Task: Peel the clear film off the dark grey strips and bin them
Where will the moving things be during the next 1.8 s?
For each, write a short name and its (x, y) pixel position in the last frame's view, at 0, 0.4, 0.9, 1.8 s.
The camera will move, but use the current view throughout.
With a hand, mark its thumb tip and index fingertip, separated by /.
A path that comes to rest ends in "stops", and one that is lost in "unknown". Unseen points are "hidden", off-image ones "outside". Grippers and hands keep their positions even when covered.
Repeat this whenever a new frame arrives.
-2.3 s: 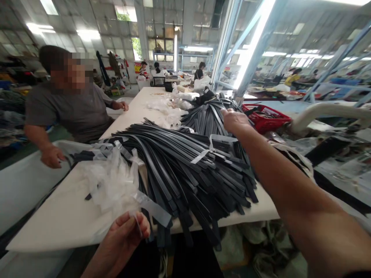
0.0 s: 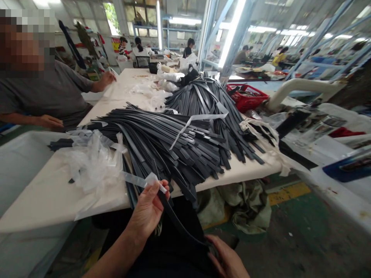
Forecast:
clear plastic film sleeve: (138, 181) (132, 180) (131, 179) (136, 161)
dark grey strip: (169, 210) (168, 190) (168, 204) (178, 224)
left hand: (160, 181)/(159, 184) (151, 183)/(151, 183) (151, 184)/(151, 186) (169, 211)/(174, 209)
right hand: (210, 256)/(202, 241) (173, 204)/(169, 212) (176, 217)/(176, 229) (192, 244)/(189, 257)

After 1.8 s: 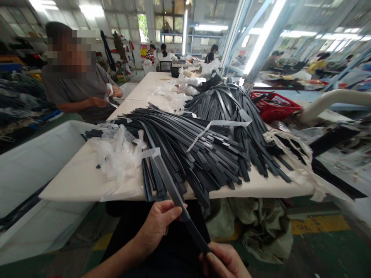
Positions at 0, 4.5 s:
clear plastic film sleeve: (157, 157) (203, 251)
dark grey strip: (190, 225) (203, 251)
left hand: (184, 210)/(188, 209) (199, 195)/(203, 197)
right hand: (204, 250)/(198, 262) (266, 221)/(248, 214)

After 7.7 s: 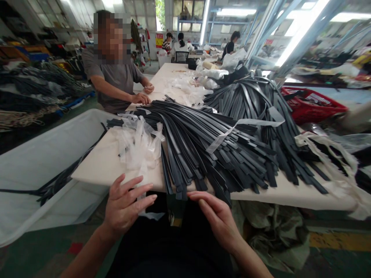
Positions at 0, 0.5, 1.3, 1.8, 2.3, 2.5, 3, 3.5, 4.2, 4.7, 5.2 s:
clear plastic film sleeve: (142, 197) (174, 194) (189, 155) (203, 153) (194, 145) (193, 142) (199, 148) (199, 157) (193, 153) (184, 157) (205, 157)
dark grey strip: hidden hidden hidden hidden hidden hidden hidden hidden hidden (207, 168) (226, 196)
left hand: (145, 198)/(154, 199) (165, 213)/(173, 208) (191, 200)/(191, 197) (185, 202)/(187, 194) (200, 170)/(196, 162) (206, 161)/(200, 157) (206, 177)/(200, 173) (202, 213)/(197, 210) (197, 203)/(194, 208) (167, 122)/(172, 129) (216, 200)/(212, 202)
right hand: (198, 201)/(189, 200) (165, 172)/(159, 178) (191, 136)/(183, 140) (209, 133)/(199, 140) (192, 145)/(194, 156) (191, 146)/(195, 161) (196, 141)/(192, 147) (198, 136)/(193, 142) (203, 140)/(201, 137) (226, 208)/(230, 219) (260, 243)/(255, 265)

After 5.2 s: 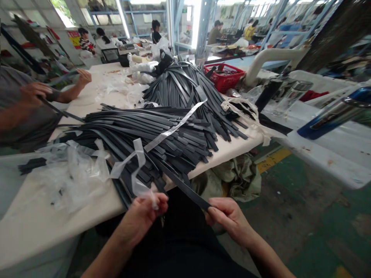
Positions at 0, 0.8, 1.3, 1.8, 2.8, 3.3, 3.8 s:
clear plastic film sleeve: (139, 158) (134, 182) (133, 189) (132, 183) (148, 180) (140, 172) outside
dark grey strip: (177, 181) (188, 220) (177, 203) (182, 201) (189, 225) (188, 223) (156, 113)
left hand: (156, 196)/(159, 198) (167, 192)/(169, 192) (169, 197)/(171, 197) (156, 185)/(158, 184) (181, 215)/(188, 217) (167, 202)/(175, 200) outside/(113, 11)

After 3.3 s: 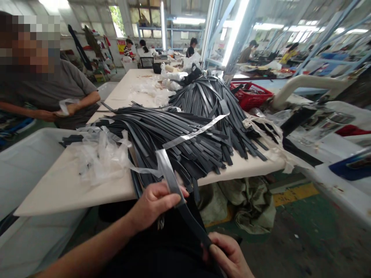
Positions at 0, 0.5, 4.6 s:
clear plastic film sleeve: (161, 164) outside (165, 213)
dark grey strip: (193, 224) (188, 116) (165, 213)
left hand: (180, 195)/(186, 197) (170, 29)/(175, 37) (174, 170)/(177, 165)
right hand: (207, 244)/(202, 255) (200, 191)/(191, 186) (253, 235)/(239, 227)

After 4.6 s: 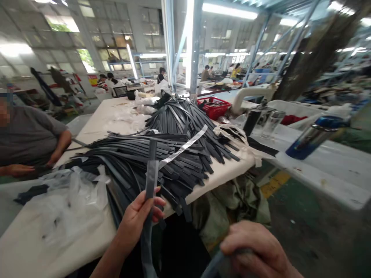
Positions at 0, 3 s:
left hand: (154, 197)/(158, 189) outside
right hand: (228, 243)/(215, 239) (162, 164)/(157, 166)

